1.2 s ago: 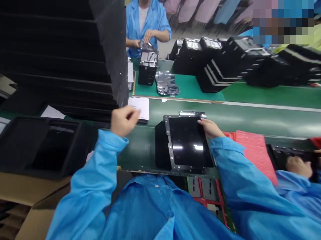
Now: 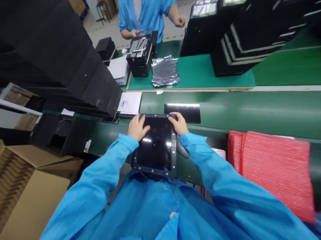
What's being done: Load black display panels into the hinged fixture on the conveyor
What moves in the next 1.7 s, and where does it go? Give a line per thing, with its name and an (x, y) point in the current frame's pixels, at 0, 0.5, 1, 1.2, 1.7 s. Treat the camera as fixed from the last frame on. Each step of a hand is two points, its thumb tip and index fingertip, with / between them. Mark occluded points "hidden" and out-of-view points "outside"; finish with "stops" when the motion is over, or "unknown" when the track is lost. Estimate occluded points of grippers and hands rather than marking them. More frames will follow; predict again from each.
black hinged fixture with display panel: (155, 145) (157, 145) (149, 141) (147, 141) (153, 151)
left hand: (149, 129)/(147, 122) (151, 178)/(161, 176) (136, 150)/(137, 137) (124, 141)/(128, 132) (152, 173)/(152, 153)
right hand: (169, 117)/(169, 114) (154, 125)/(150, 126) (147, 139)/(143, 132) (136, 148)/(136, 142) (159, 142)/(159, 140)

